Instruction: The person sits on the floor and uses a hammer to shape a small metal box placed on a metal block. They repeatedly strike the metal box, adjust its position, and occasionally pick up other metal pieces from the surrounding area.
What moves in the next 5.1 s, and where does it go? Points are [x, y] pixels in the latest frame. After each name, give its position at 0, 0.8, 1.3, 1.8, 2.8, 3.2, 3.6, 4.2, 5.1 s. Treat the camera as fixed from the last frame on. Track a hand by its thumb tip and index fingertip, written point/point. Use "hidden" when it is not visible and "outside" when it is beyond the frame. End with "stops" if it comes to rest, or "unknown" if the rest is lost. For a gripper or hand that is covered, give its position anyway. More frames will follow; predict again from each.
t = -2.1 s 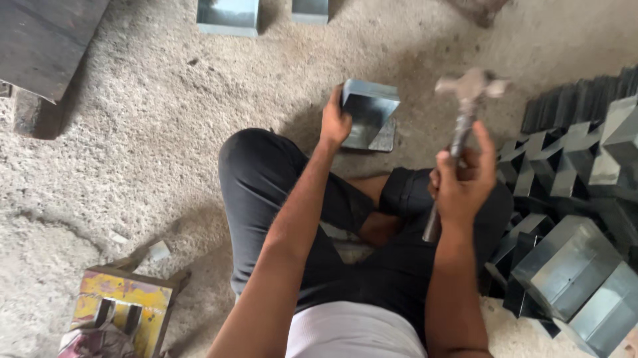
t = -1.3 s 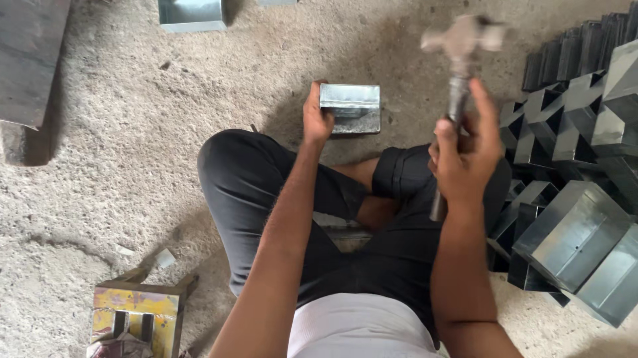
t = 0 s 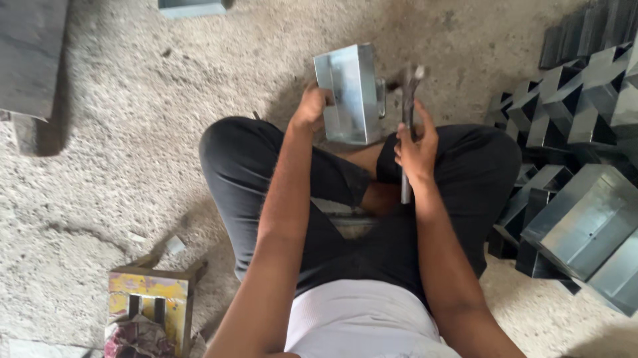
ball-peen hammer: [408, 121] [394, 128] [390, 129] [390, 133] [385, 130] [391, 114] [408, 125] [415, 122] [406, 118]
galvanized sheet metal box: [348, 94] [343, 109] [325, 88] outside stops
galvanized sheet metal box: [580, 219] [580, 219] [580, 219] [580, 219] [573, 220] [499, 151] [339, 110] [364, 111] [352, 88]
left hand: [330, 96]/[336, 82] [331, 103]/[343, 79] [311, 80]/[311, 73] [325, 19]/[336, 7] [528, 212]/[548, 164] [441, 136]/[448, 127] [314, 101]/[320, 88] [346, 92]/[355, 70] [360, 85]/[364, 69]
right hand: [400, 125]/[415, 100] [388, 131]/[399, 108] [384, 131]/[393, 110] [381, 133]/[392, 116] [376, 131]/[390, 115] [385, 126]/[387, 122] [399, 128]/[413, 112] [405, 121]/[418, 101] [395, 125]/[418, 95]

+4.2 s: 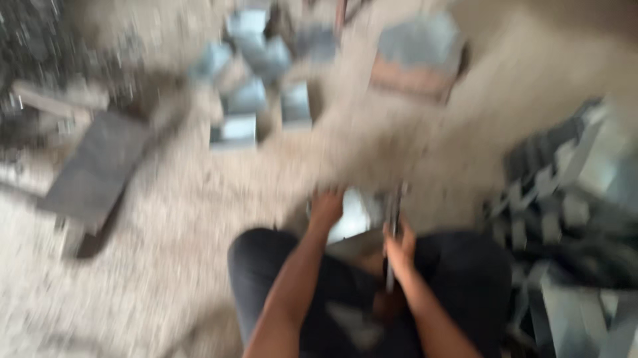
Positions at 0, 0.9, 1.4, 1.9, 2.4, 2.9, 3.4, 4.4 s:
ball-peen hammer: [393, 227] [386, 221] [384, 223] [389, 217] [391, 216] [384, 208] [388, 233] [393, 238]
galvanized sheet metal box: [350, 215] [342, 193] [337, 194] [335, 195] [337, 199] [336, 192] [344, 187] [342, 202]
left hand: [336, 198]/[344, 182] [349, 192]/[353, 181] [346, 191]/[348, 185] [345, 193]/[348, 182] [345, 189]/[346, 181] [347, 189]/[349, 183] [354, 195]/[348, 176] [356, 184]/[347, 196]
right hand: [385, 225]/[395, 210] [377, 226]/[395, 204] [377, 227]/[387, 197] [384, 228]/[393, 201] [381, 226]/[392, 202] [382, 224]/[389, 201] [380, 237]/[390, 215] [386, 237]/[390, 225]

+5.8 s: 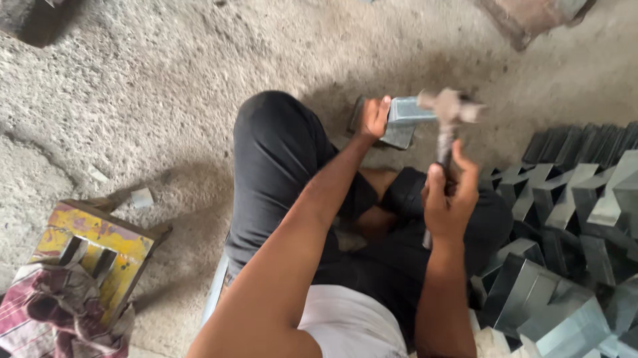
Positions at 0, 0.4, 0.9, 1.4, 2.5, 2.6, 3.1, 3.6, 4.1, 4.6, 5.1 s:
ball-peen hammer: [444, 151] [437, 149] [427, 152] [421, 178] [415, 165] [415, 163] [424, 167] [417, 151] [433, 160] [453, 141] [445, 146]
galvanized sheet metal box: [411, 111] [409, 113] [415, 120] [362, 105] [368, 99] [370, 99] [351, 128] [355, 129] [383, 104] [381, 106] [378, 113]
left hand: [387, 103]/[383, 119] [386, 103]/[381, 119] [385, 103]/[379, 118] [379, 128]/[384, 116] [360, 108]/[392, 77] [379, 111]/[404, 89] [374, 115]/[382, 111] [367, 114]/[379, 106] [392, 109]/[415, 96] [395, 107]/[397, 100] [396, 109]/[397, 103]
right hand: [436, 170]/[452, 151] [434, 161]/[453, 141] [420, 159]/[433, 137] [409, 179]/[428, 159] [407, 167]/[422, 152] [406, 165]/[422, 152] [415, 167]/[431, 153] [410, 155]/[424, 140] [425, 162]/[438, 150] [458, 141]/[468, 128] [441, 154]/[454, 141]

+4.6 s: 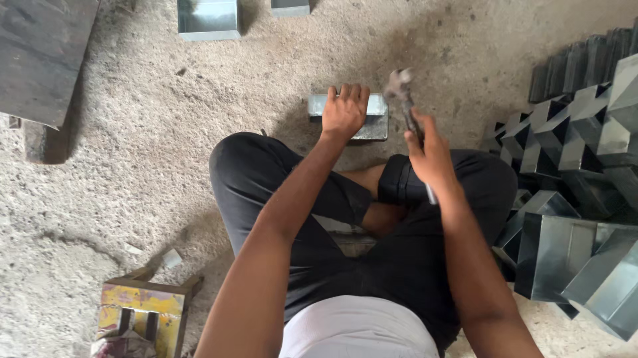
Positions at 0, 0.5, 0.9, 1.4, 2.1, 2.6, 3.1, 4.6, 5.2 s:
ball-peen hammer: [412, 121] [408, 128] [410, 132] [408, 142] [375, 125] [374, 150] [412, 156] [398, 149] [400, 157]
galvanized sheet metal box: [347, 106] [346, 115] [347, 117] [342, 108] [378, 96] [384, 93] [364, 125] [348, 93] [359, 90]
left hand: [360, 103]/[361, 95] [361, 105]/[361, 99] [361, 105]/[361, 101] [352, 105]/[352, 95] [367, 119]/[354, 106] [365, 117]/[353, 103] [338, 112]/[339, 98] [339, 100]/[331, 72] [333, 113]/[330, 89]
right hand: [415, 120]/[423, 103] [406, 138]/[416, 120] [401, 141]/[412, 126] [397, 148]/[411, 125] [367, 147]/[376, 124] [371, 165]/[375, 145] [401, 164]/[412, 146] [396, 167]/[405, 151] [395, 162]/[395, 161]

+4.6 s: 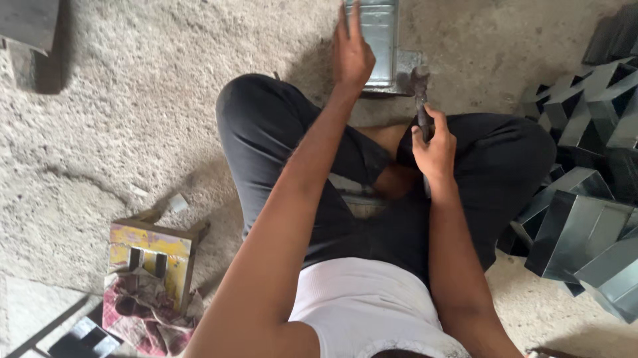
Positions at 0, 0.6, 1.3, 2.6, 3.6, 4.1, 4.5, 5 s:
ball-peen hammer: [423, 114] [424, 123] [399, 95] [401, 104] [380, 95] [417, 109] [426, 107] [430, 114]
galvanized sheet metal box: [373, 42] [387, 38] [393, 49] [392, 59] [386, 48] [376, 30] [368, 52] [372, 94]
left hand: [361, 49]/[356, 13] [353, 65]/[352, 34] [361, 73]/[356, 43] [360, 75]/[353, 47] [347, 91]/[375, 49] [354, 43]/[343, 12] [350, 71]/[324, 51] [354, 62]/[357, 43]
right hand: [418, 134]/[431, 117] [417, 129]/[417, 126] [394, 107]/[401, 99] [392, 107]/[401, 102] [378, 104]/[389, 99] [412, 111]/[413, 115] [415, 114]/[416, 118] [421, 118]/[440, 92]

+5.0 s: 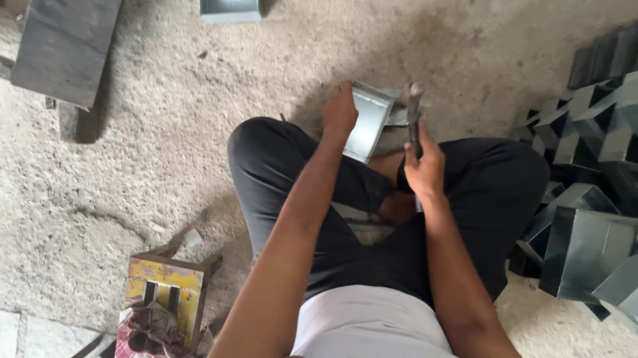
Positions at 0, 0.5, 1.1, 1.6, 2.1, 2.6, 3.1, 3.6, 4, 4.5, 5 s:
ball-peen hammer: [414, 134] [401, 129] [418, 142] [421, 133] [418, 150] [380, 133] [410, 138] [420, 141] [413, 137] [393, 134] [372, 126]
galvanized sheet metal box: [363, 121] [361, 125] [365, 121] [392, 66] [394, 84] [390, 87] [350, 102] [357, 102] [330, 52] [345, 87] [348, 81]
left hand: [344, 95]/[345, 78] [346, 97]/[345, 79] [361, 93]/[353, 75] [363, 79]/[365, 81] [358, 87]/[365, 96] [355, 90]/[363, 97] [376, 108]/[377, 98] [333, 80]/[336, 53] [328, 88]/[310, 63] [336, 88]/[336, 86] [338, 88]/[340, 82]
right hand: [406, 139]/[420, 114] [401, 137]/[403, 109] [414, 144]/[427, 125] [409, 146]/[430, 122] [396, 167]/[406, 153] [384, 156]/[388, 135] [403, 141]/[413, 123] [410, 144]/[421, 129] [406, 143]/[416, 127] [390, 147]/[403, 126] [368, 139]/[373, 132]

